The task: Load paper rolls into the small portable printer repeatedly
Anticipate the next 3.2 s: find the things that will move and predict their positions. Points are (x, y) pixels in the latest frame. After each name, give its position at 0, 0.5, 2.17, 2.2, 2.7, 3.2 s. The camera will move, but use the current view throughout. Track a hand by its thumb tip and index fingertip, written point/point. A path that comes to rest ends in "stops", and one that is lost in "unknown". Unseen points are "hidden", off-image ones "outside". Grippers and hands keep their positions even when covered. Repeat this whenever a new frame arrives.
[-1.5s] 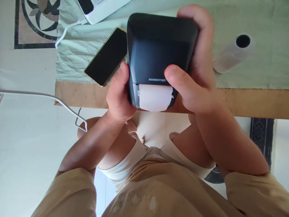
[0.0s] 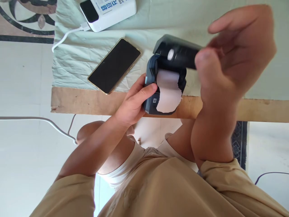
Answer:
dark portable label printer: (166, 80) (166, 76) (160, 72) (160, 72) (159, 72) (157, 78)
white paper roll with narrow core: (168, 83) (163, 80) (189, 69) (189, 69) (189, 69) hidden
thin paper roll with wide black core: (225, 68) (225, 68) (219, 66) (219, 65) (250, 45) (173, 64)
left hand: (158, 83)/(159, 82) (154, 81)/(156, 80) (145, 77)/(158, 72) (145, 77)/(158, 72) (145, 75)/(153, 78) (149, 78)/(152, 81)
right hand: (198, 47)/(202, 45) (164, 83)/(162, 74) (208, 67)/(218, 59) (206, 69)/(214, 61) (244, 55)/(265, 19) (169, 77)/(169, 55)

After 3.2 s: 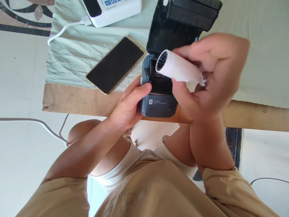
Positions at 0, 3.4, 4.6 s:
dark portable label printer: (162, 81) (169, 83) (164, 83)
thin paper roll with wide black core: (178, 68) (163, 101) (255, 66)
left hand: (154, 81)/(156, 84) (144, 73)/(159, 80) (147, 76)/(158, 84)
right hand: (175, 81)/(177, 59) (184, 88)/(195, 64) (274, 59)/(243, 52)

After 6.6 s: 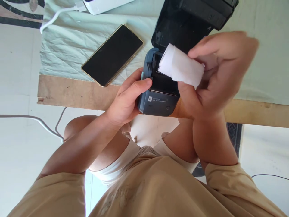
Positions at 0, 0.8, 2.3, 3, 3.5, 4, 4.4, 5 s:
dark portable label printer: (163, 78) (160, 70) (165, 81) (161, 81) (163, 80) (165, 72) (164, 68) (160, 68)
white paper roll with narrow core: hidden (166, 79) (157, 111) (156, 105) (153, 106) (163, 85) (195, 57) (197, 52)
left hand: (148, 74)/(156, 76) (150, 69)/(153, 80) (157, 71)/(158, 72) (134, 64)/(154, 74) (136, 64)/(151, 75) (149, 69)/(158, 76) (142, 67)/(154, 74) (135, 61)/(154, 65)

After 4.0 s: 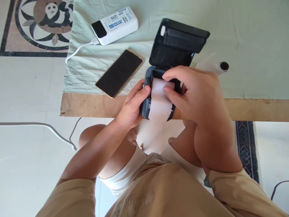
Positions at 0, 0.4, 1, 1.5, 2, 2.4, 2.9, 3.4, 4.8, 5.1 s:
white paper roll with narrow core: (162, 92) (181, 70) (187, 63) (183, 69) stops
thin paper roll with wide black core: (218, 66) (218, 66) (218, 66) (218, 66) (215, 61) (219, 64) (218, 65) (236, 54) (163, 94) (163, 95)
left hand: (148, 81)/(157, 85) (143, 80)/(153, 84) (138, 76)/(153, 77) (137, 76)/(150, 78) (138, 77)/(155, 78) (139, 75)/(155, 78) (144, 75)/(156, 80) (144, 77)/(157, 78) (161, 101)/(156, 81) (160, 103)/(155, 80)
right hand: (167, 89)/(163, 84) (183, 80)/(184, 48) (175, 71)/(183, 62) (221, 70)/(230, 48) (204, 75)/(238, 35) (218, 65)/(219, 61) (224, 59)/(215, 56) (233, 58)/(238, 29) (188, 73)/(207, 33) (177, 83)/(172, 71)

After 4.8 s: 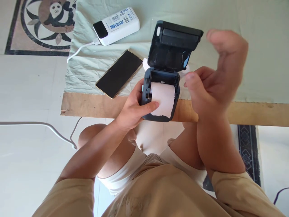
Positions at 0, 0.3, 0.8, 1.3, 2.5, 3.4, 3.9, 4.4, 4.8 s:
dark portable label printer: (163, 80) (163, 85) (163, 95) (166, 95) (169, 87) (160, 82) (150, 83) stops
white paper roll with narrow core: (184, 71) (184, 71) (184, 71) (184, 71) (184, 71) (184, 71) (184, 71) (179, 73) (180, 74)
thin paper roll with wide black core: (163, 96) (162, 97) (160, 118) (163, 117) (168, 98) (249, 61) (211, 71) stops
left hand: (160, 104)/(156, 83) (159, 105)/(155, 82) (155, 97)/(157, 84) (151, 91)/(160, 86) (143, 82)/(162, 93) (136, 79)/(153, 81) (131, 78)/(150, 82) unknown
right hand: (188, 77)/(207, 37) (176, 86)/(172, 74) (163, 103)/(170, 72) (169, 101)/(171, 75) (216, 76)/(207, 90) (235, 60)/(238, 56) (205, 74)/(216, 56) (169, 84)/(170, 69) (174, 77)/(182, 61)

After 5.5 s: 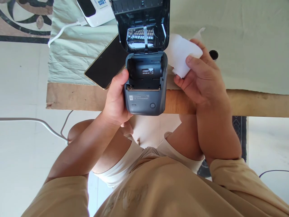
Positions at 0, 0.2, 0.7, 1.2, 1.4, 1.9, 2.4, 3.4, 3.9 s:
dark portable label printer: (145, 71) (145, 71) (145, 71) (146, 70) (145, 70) (145, 68) (145, 69) (153, 73) (146, 80)
white paper roll with narrow core: (185, 57) (186, 56) (187, 53) (187, 60) (180, 66) (180, 67) (189, 66) (174, 60) (148, 84)
left hand: (124, 59)/(147, 71) (127, 60)/(148, 70) (126, 59)/(148, 71) (125, 66)/(146, 69) (118, 62)/(146, 71) (122, 61)/(145, 70) (125, 71)/(143, 71) (147, 77)/(147, 78) (131, 70)/(142, 81)
right hand: (183, 57)/(188, 46) (188, 57)/(185, 51) (188, 56)/(188, 56) (183, 57)/(184, 57) (172, 67)/(175, 54) (182, 55)/(178, 49) (181, 57)/(185, 55) (160, 82)/(181, 59) (158, 88)/(152, 93)

